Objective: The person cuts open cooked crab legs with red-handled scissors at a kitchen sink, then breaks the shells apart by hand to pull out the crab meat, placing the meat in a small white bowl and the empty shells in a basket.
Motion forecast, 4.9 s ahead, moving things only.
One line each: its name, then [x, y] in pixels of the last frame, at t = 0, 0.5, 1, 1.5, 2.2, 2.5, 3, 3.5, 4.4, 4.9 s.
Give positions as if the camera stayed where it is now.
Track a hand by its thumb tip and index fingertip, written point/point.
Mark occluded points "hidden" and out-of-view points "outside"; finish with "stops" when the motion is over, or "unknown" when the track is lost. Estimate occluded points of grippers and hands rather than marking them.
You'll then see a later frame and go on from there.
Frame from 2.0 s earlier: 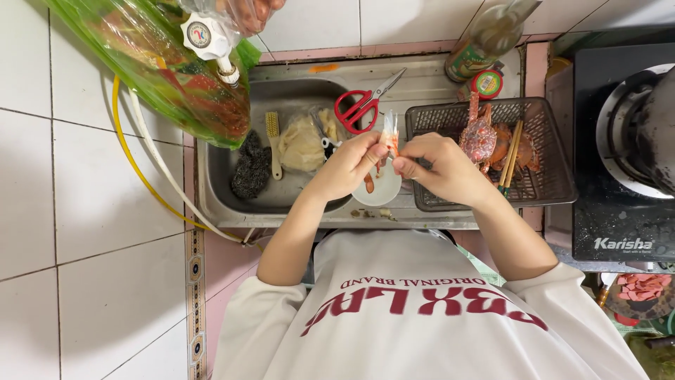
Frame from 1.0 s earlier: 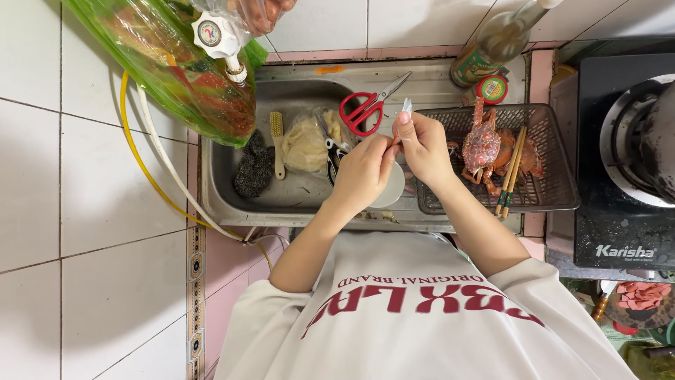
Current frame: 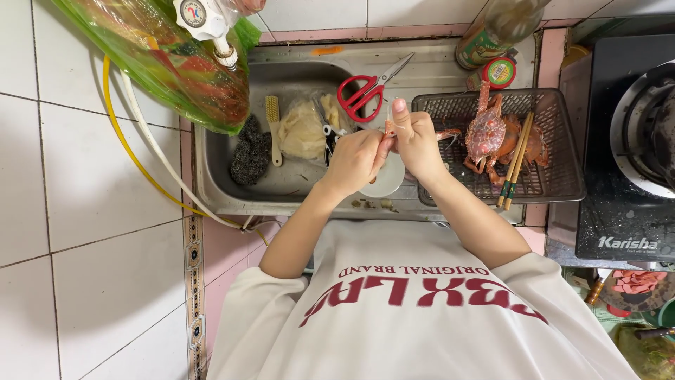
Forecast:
orange-and-white crab leg: [389, 127] [395, 123] [393, 113] [397, 117] [401, 123] [400, 116] [418, 149] [405, 158] [400, 125] [457, 94]
left hand: [390, 141]/[378, 150] [399, 137]/[395, 154] [394, 130]/[388, 145] [401, 131]/[387, 156] [398, 138]/[393, 157] [392, 128]/[393, 155] [411, 163]/[393, 182] [397, 183]/[375, 189] [398, 144]/[385, 159] [398, 155]/[390, 168]
right hand: [402, 102]/[394, 142] [402, 103]/[397, 130] [403, 109]/[399, 143] [398, 90]/[398, 127] [416, 102]/[405, 140] [402, 127]/[397, 138] [422, 160]/[421, 155] [411, 169]/[406, 183] [404, 119]/[391, 126] [466, 80]/[449, 89]

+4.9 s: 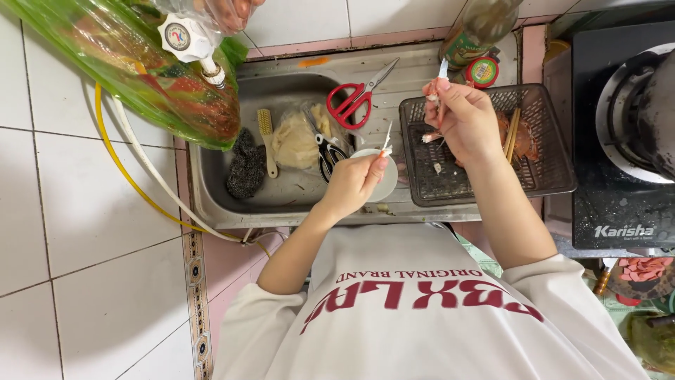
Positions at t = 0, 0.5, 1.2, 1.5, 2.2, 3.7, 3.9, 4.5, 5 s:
orange-and-white crab leg: [439, 97] [420, 112] [418, 111] [407, 117] [401, 120] [411, 114] [411, 113] [406, 121] [395, 138]
thin crab leg segment: [385, 146] [431, 314] [433, 301] [373, 167] hidden hidden [372, 174] stops
left hand: [385, 161]/[380, 174] [403, 295]/[420, 274] [414, 289]/[414, 283] [372, 174]/[365, 172] [396, 136]/[387, 113] [392, 189]/[392, 177] [422, 316]/[423, 304] [395, 368]/[408, 362] [381, 142]/[380, 135]
right hand: [446, 83]/[430, 93] [431, 101]/[411, 104] [432, 110]/[408, 111] [418, 130]/[405, 116] [404, 136]/[402, 116] [416, 129]/[417, 111] [416, 128]/[416, 111] [413, 135]/[412, 117] [403, 147]/[406, 131]

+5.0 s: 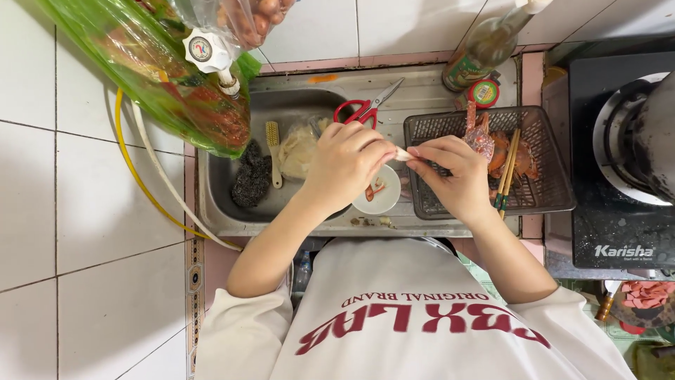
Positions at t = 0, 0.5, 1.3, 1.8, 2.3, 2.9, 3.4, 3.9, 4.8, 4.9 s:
orange-and-white crab leg: [403, 155] [398, 150] [405, 161] [422, 165] [426, 172] [462, 170] [476, 170] [479, 171] [457, 169] [458, 168]
white crab meat piece: hidden [381, 143] [375, 150] [369, 174] [372, 173] [377, 178] stops
left hand: [390, 158]/[389, 151] [367, 144]/[366, 142] [358, 149]/[351, 146] [360, 174]/[358, 170] [366, 176]/[364, 173] [377, 193]/[373, 186] [381, 190]/[379, 181] [393, 187]/[390, 183] [365, 187]/[364, 194] [370, 189]/[371, 194]
right hand: [410, 164]/[413, 149] [408, 159]/[411, 143] [412, 161]/[411, 149] [425, 170]/[424, 159] [430, 179]/[430, 168] [463, 179]/[467, 167] [477, 180]/[479, 168] [481, 178]/[484, 168] [461, 178]/[462, 167] [460, 177]/[462, 165]

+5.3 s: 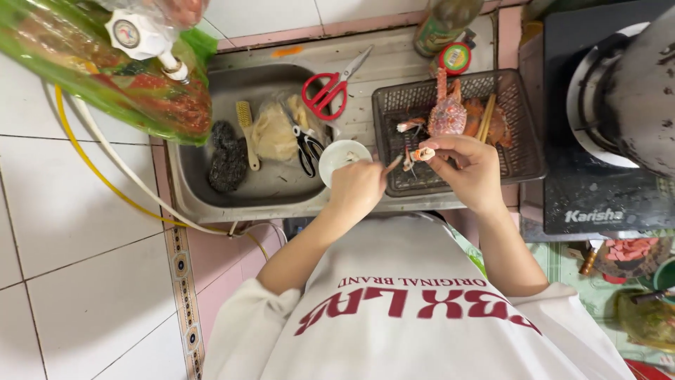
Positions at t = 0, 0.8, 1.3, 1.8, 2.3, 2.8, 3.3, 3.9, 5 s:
orange-and-white crab leg: [423, 154] [422, 158] [425, 163] [430, 161] [459, 171] [462, 189] [447, 192] [448, 169] [415, 147]
left hand: [376, 178]/[373, 177] [414, 166]/[408, 155] [419, 168]/[408, 159] [421, 161]/[419, 155] outside [439, 212]/[463, 205] [420, 191]/[430, 182] [431, 182]/[433, 166] [413, 162]/[412, 149]
right hand: [428, 156]/[429, 143] [434, 159]/[430, 146] [438, 164]/[434, 152] [441, 163]/[438, 151] [462, 168]/[462, 158] [468, 182]/[463, 173] [456, 189]/[448, 178] [455, 166]/[445, 159] [431, 152]/[425, 145]

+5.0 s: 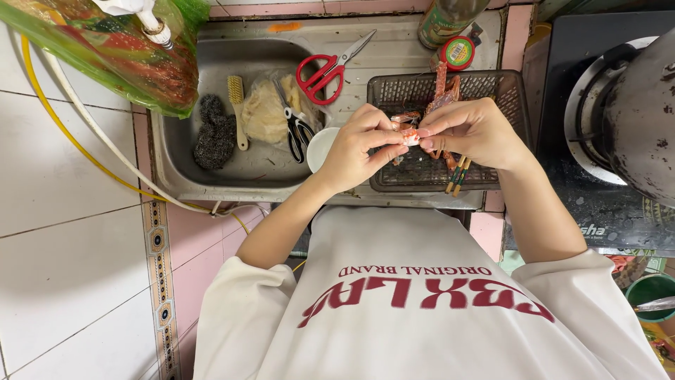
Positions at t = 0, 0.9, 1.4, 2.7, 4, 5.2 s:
red-handled scissors: [332, 69] [332, 69] [332, 69] [332, 69] [348, 114] [403, 136]
speckled red crab leg: [406, 117] [406, 117] [404, 110] [455, 131] [475, 92] [434, 101]
left hand: [406, 153]/[407, 139] outside outside [422, 129]/[419, 123] [350, 128]/[349, 115] [386, 158]/[391, 146]
right hand: [426, 144]/[421, 135] [416, 144]/[413, 139] [415, 113]/[412, 106] [429, 138]/[437, 122] [463, 111]/[450, 110] [429, 120]/[433, 114]

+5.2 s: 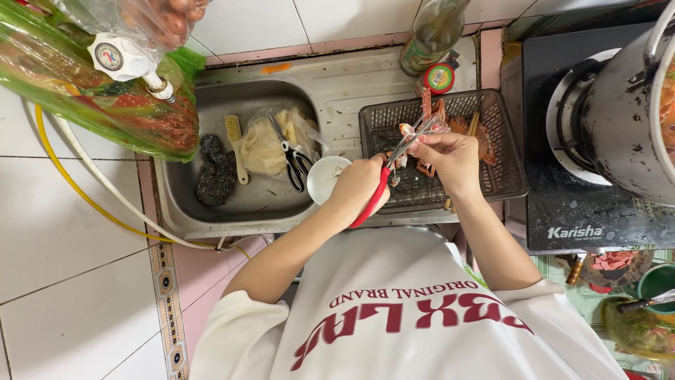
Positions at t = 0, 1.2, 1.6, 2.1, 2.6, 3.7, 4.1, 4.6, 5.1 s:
red-handled scissors: [388, 166] [389, 155] [390, 154] [387, 149] [386, 169] [379, 168] [391, 159] [387, 165] [399, 158]
speckled red crab leg: [409, 137] [410, 131] [413, 127] [413, 127] [416, 139] [408, 152] [412, 140] [414, 145] [418, 138]
left hand: [376, 184]/[380, 172] [384, 174]/[377, 159] [383, 170]/[381, 153] [378, 154]/[374, 147] [382, 178]/[391, 163] [377, 179]/[375, 177] [385, 178]/[381, 163] [383, 171]/[394, 168] [392, 170]/[386, 157]
right hand: [413, 146]/[417, 140] [413, 139]/[416, 136] [412, 140]/[413, 134] [413, 140]/[409, 138] [417, 149]/[408, 147] [409, 161]/[403, 158] [409, 146]/[400, 154] [416, 151]/[408, 161] [416, 144]/[408, 154]

